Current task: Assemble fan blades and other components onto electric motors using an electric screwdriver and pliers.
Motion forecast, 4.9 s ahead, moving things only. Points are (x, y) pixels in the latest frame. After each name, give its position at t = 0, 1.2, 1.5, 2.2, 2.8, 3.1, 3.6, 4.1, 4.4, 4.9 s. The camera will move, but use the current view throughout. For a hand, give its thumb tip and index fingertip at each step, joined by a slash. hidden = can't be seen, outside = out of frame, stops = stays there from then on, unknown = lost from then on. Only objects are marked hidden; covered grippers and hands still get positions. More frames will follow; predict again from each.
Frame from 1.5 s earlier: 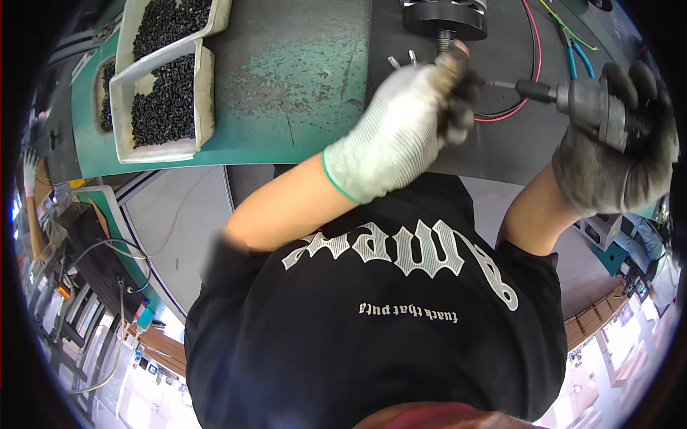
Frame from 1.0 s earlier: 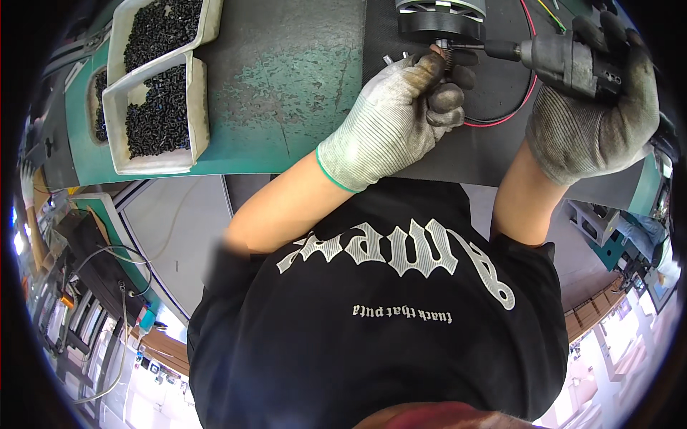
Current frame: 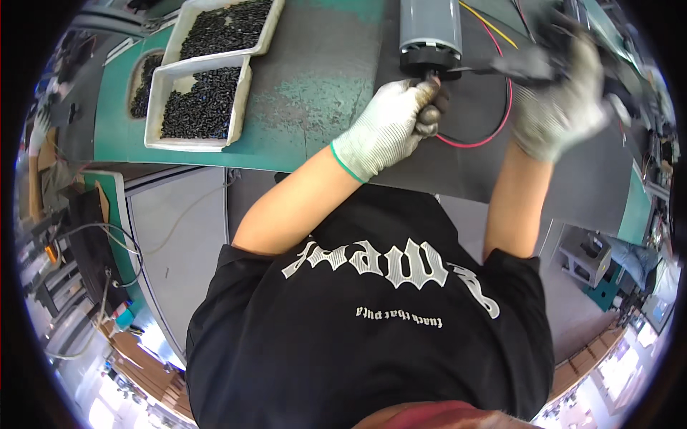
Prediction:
electric screwdriver: (539, 66) (631, 100) stops
left hand: (439, 80)/(446, 96) (120, 89)/(115, 87) (130, 82)/(123, 81) (132, 83)/(126, 78) (126, 81)/(125, 79) (121, 81)/(121, 80) (124, 79)/(123, 76) (128, 85)/(130, 81) (128, 87)/(127, 83) (358, 30)/(359, 39)
right hand: (585, 47)/(602, 48) (553, 98)/(564, 83) unknown

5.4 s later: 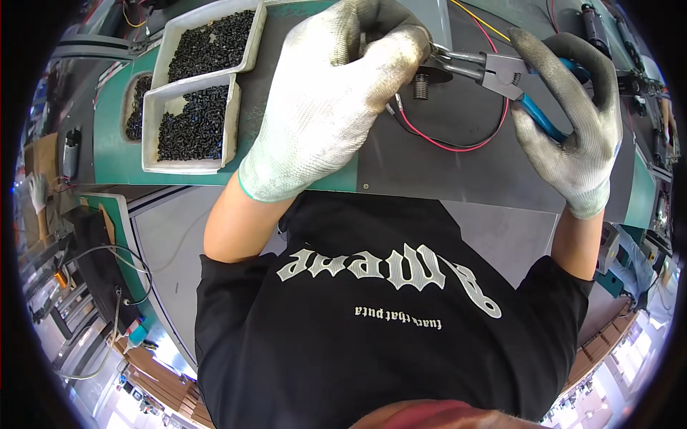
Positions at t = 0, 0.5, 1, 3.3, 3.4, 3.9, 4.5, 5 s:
blue-handled pliers: (517, 82) (494, 35) outside (535, 62) stops
grey electric motor with wires: (429, 27) (429, 27) (423, 18) outside outside stops
grey electric motor with wires: hidden hidden outside outside outside outside outside (411, 39)
left hand: (424, 30)/(416, 42) outside/(412, 9) outside (126, 223)/(125, 218) (120, 203)/(113, 208) (139, 161)/(126, 172) (126, 161)/(116, 174) (206, 34)/(199, 26)
right hand: (529, 106)/(526, 43) (518, 59)/(512, 11) outside outside outside outside (419, 30)/(446, 44) (423, 143)/(416, 126)

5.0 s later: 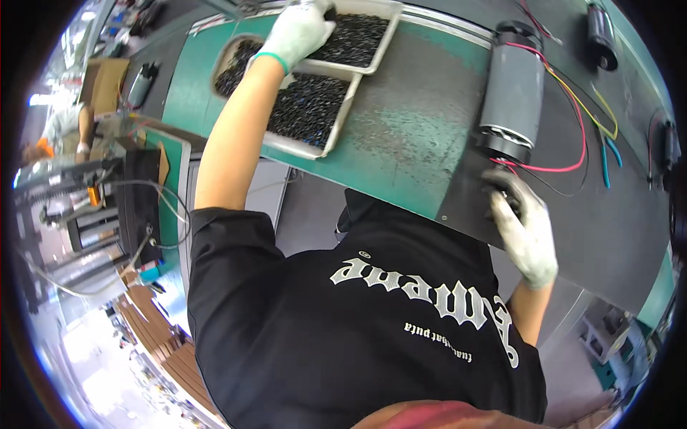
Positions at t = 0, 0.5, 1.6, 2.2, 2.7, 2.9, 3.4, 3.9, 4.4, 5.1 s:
electric screwdriver: hidden hidden (622, 244) (611, 242) (651, 239) (644, 239) (611, 246) (597, 185) (597, 195) (590, 183)
grey electric motor with wires: (513, 91) (513, 91) (513, 91) (513, 91) (513, 91) (513, 91) (513, 91) (509, 140) (513, 142) (520, 142)
left hand: (331, 22)/(325, 11) (323, 22)/(320, 11) (328, 21)/(323, 10) (370, 20)/(373, 30) (520, 173)/(536, 159) (539, 183)/(538, 171) (519, 209)/(520, 234) (493, 165)/(500, 178) (509, 176)/(510, 179) (514, 184)/(516, 189)

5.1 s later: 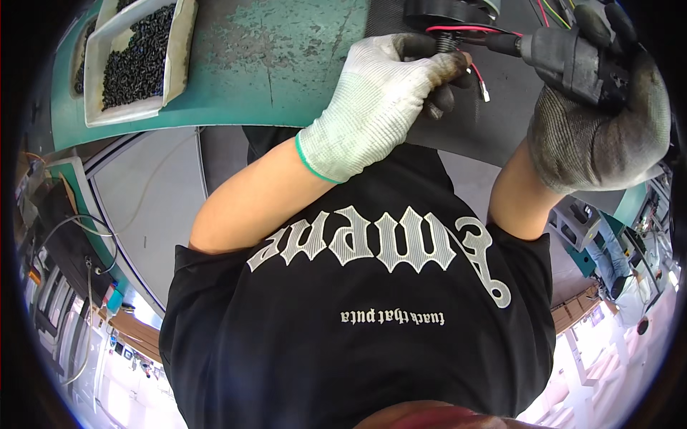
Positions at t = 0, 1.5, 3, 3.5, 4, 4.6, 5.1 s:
electric screwdriver: (574, 64) (605, 130) hidden hidden (620, 168) (600, 151) (592, 133)
grey electric motor with wires: (451, 11) (446, 24) stops
left hand: (454, 61)/(458, 68) (119, 43)/(120, 43) (475, 114)/(475, 113) (489, 112)/(480, 112) (460, 82)/(480, 76) (468, 99)/(483, 113) (467, 89)/(481, 119)
right hand: (591, 58)/(614, 40) (630, 124)/(631, 108) unknown

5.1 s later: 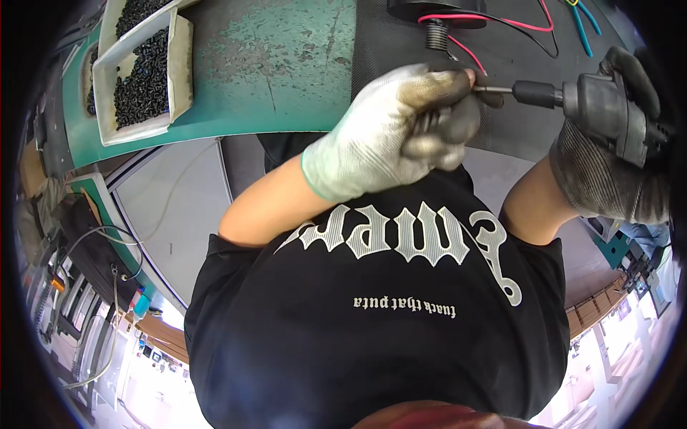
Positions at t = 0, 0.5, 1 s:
electric screwdriver: (606, 113) (588, 43) (583, 43)
left hand: (467, 75)/(485, 106) (421, 41)/(445, 40) (430, 37)/(451, 47)

